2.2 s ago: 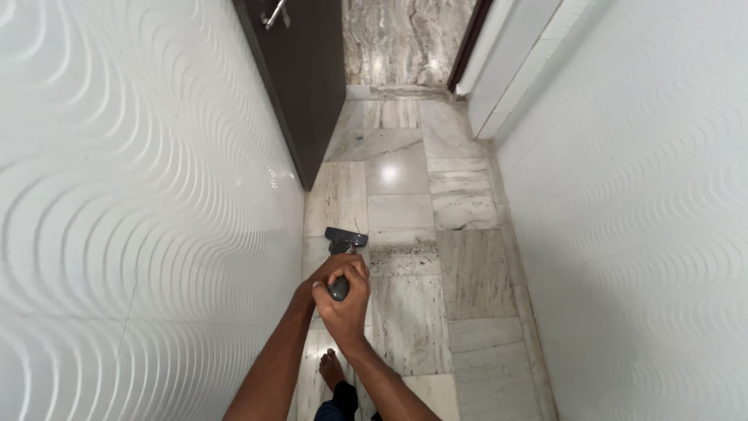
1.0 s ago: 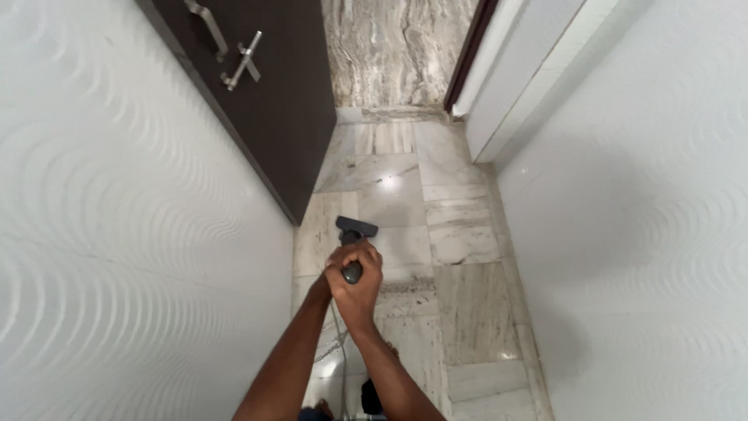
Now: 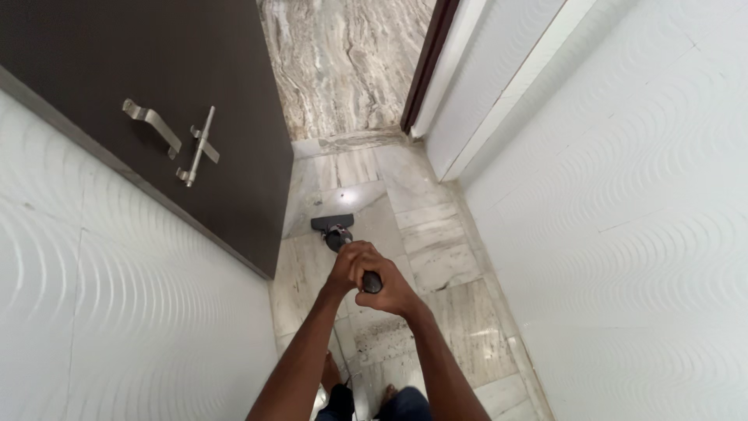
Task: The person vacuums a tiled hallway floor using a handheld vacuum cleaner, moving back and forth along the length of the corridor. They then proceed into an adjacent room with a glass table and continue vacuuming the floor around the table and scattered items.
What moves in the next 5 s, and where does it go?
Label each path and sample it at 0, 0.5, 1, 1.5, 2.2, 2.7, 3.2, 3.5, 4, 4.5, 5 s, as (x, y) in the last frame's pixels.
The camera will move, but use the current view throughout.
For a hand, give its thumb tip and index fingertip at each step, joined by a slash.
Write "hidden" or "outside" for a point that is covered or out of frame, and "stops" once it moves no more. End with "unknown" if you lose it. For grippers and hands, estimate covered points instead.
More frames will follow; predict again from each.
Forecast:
grey corded stick vacuum cleaner: (339, 239) (341, 187) (346, 166) (340, 139) (304, 95) (293, 74) (305, 78) (320, 85) (367, 117) (382, 126) (370, 128)
left hand: (381, 269)/(378, 259) (378, 215)/(371, 210) (372, 190)/(370, 192) (367, 166)/(364, 168) (336, 130)/(327, 126) (320, 115)/(317, 108) (339, 108)/(330, 97) (351, 103)/(347, 109) (389, 134)/(385, 141) (398, 143)/(396, 148) (385, 148)/(387, 148)
right hand: (361, 295)/(365, 285) (369, 241)/(363, 223) (377, 211)/(379, 201) (362, 181)/(365, 171) (317, 136)/(319, 127) (302, 114)/(299, 88) (317, 85)/(319, 78) (344, 92)/(343, 91) (391, 130)/(387, 127) (403, 145)/(400, 140) (394, 144)/(393, 135)

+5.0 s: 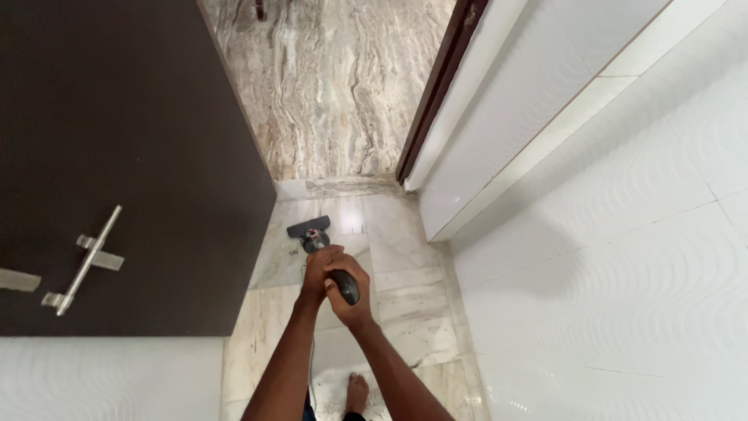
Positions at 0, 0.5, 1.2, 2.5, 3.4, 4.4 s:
grey corded stick vacuum cleaner: (314, 241) (293, 200) (274, 178) (303, 285) (297, 365) (331, 314)
left hand: (339, 254)/(343, 252) (319, 224)/(324, 226) (302, 212)/(306, 214) (340, 299)/(340, 300) (320, 365)/(322, 367) (361, 327)/(364, 328)
right hand: (329, 282)/(328, 270) (299, 241)/(301, 227) (277, 225)/(278, 212) (334, 344)/(326, 332) outside (326, 367)/(339, 368)

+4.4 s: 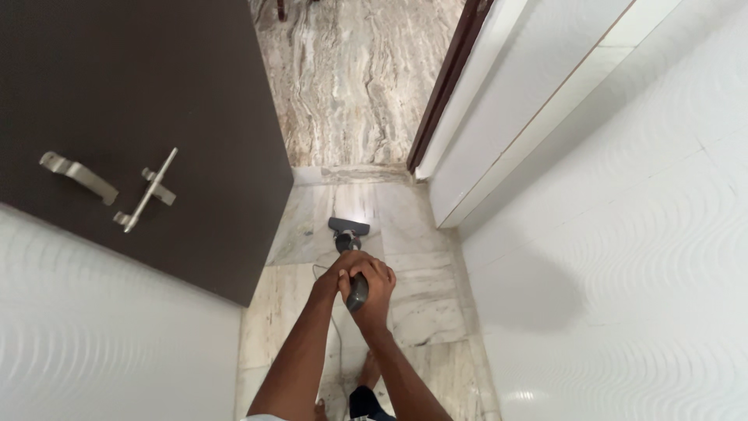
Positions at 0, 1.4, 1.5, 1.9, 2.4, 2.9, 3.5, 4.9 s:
grey corded stick vacuum cleaner: (347, 242) (361, 142) (361, 137) (366, 119) (376, 111) (386, 119) (395, 169) (427, 231)
left hand: (373, 264)/(374, 265) (376, 180)/(379, 181) (378, 178)/(380, 177) (384, 158)/(384, 159) (400, 137)/(403, 138) (419, 146)/(420, 142) (428, 193)/(429, 189) (442, 242)/(439, 238)
right hand: (342, 275)/(353, 276) (358, 164)/(363, 166) (361, 154)/(365, 156) (367, 139)/(373, 137) (393, 135)/(399, 131) (415, 150)/(419, 144) (421, 190)/(430, 189) (447, 238)/(455, 239)

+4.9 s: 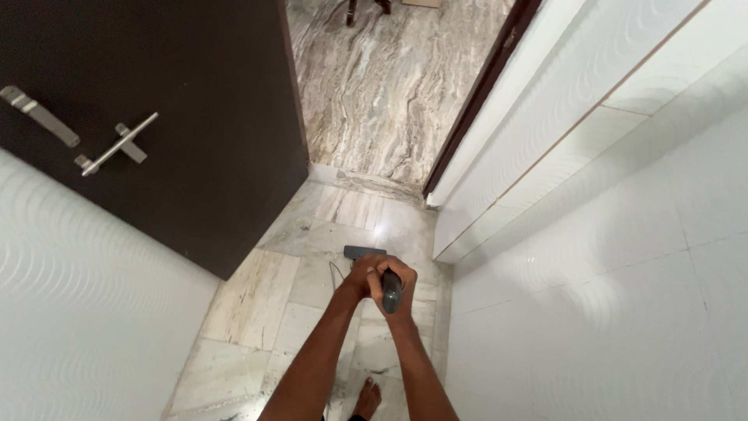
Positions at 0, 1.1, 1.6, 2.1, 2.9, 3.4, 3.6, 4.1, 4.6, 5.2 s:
grey corded stick vacuum cleaner: (367, 258) (372, 212) (390, 189) (417, 161) (424, 150) (427, 154) (426, 162) (422, 201) (423, 235) (436, 295)
left hand: (386, 274)/(386, 270) (378, 240)/(380, 241) (398, 221)/(397, 225) (423, 199)/(424, 198) (449, 189)/(447, 186) (449, 200)/(450, 196) (453, 209)/(453, 205) (449, 240)/(448, 236) (447, 277)/(446, 272) (468, 332)/(467, 327)
right hand: (372, 270)/(379, 274) (357, 227)/(363, 233) (377, 214)/(384, 217) (412, 183)/(418, 185) (437, 187)/(443, 188) (437, 198)/(442, 198) (442, 202)/(448, 203) (446, 234)/(451, 234) (443, 279)/(450, 277) (469, 344)/(477, 342)

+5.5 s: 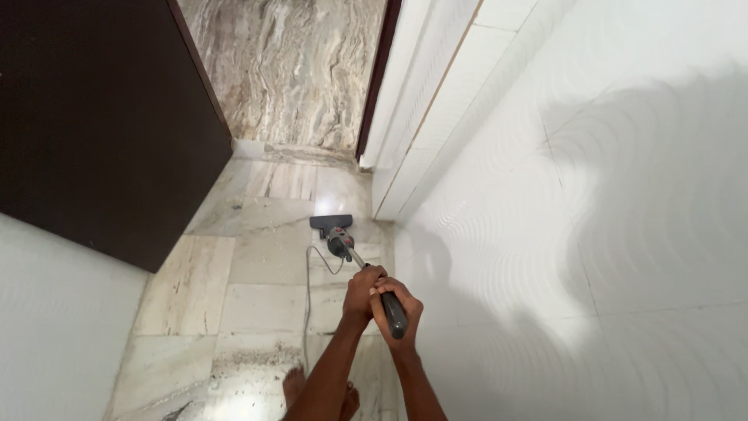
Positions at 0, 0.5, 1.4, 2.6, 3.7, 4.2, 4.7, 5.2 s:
grey corded stick vacuum cleaner: (340, 242) (350, 272) (335, 244) (339, 167) (370, 148) (363, 168) (348, 204) (340, 247)
left hand: (384, 284)/(383, 277) (396, 294)/(395, 294) (365, 284)/(368, 280) (370, 207)/(369, 206) (400, 193)/(398, 191) (393, 205)/(392, 203) (385, 236)/(382, 232) (381, 280)/(379, 278)
right hand: (374, 291)/(380, 289) (389, 297)/(395, 296) (355, 276)/(364, 276) (354, 191)/(360, 191) (392, 184)/(399, 181) (382, 200)/(391, 196) (367, 235)/(375, 231) (362, 292)/(370, 288)

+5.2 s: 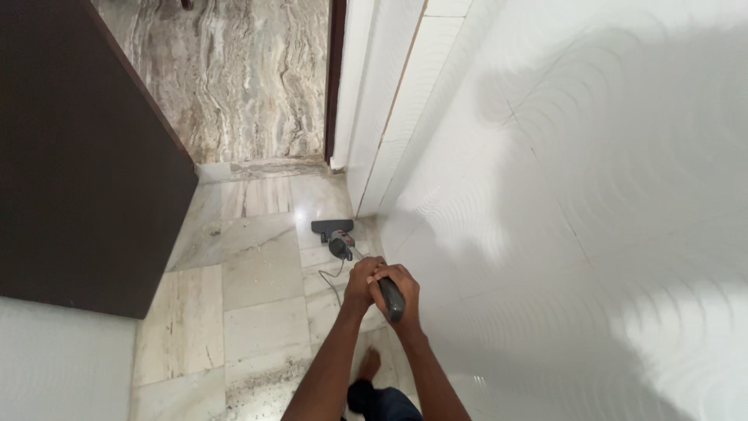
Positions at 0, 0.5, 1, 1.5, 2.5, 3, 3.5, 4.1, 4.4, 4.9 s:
grey corded stick vacuum cleaner: (341, 244) (353, 296) (371, 353) outside outside outside (372, 407) (373, 336) (388, 323) (400, 291)
left hand: (386, 270)/(383, 269) (392, 319)/(392, 314) (412, 373)/(410, 368) outside outside outside outside (413, 369)/(413, 360) (428, 354)/(426, 349) (432, 329)/(434, 323)
right hand: (371, 281)/(378, 275) (383, 340)/(390, 333) (409, 413)/(419, 408) outside outside outside outside (409, 405)/(410, 399) (428, 381)/(429, 377) (435, 355)/(439, 350)

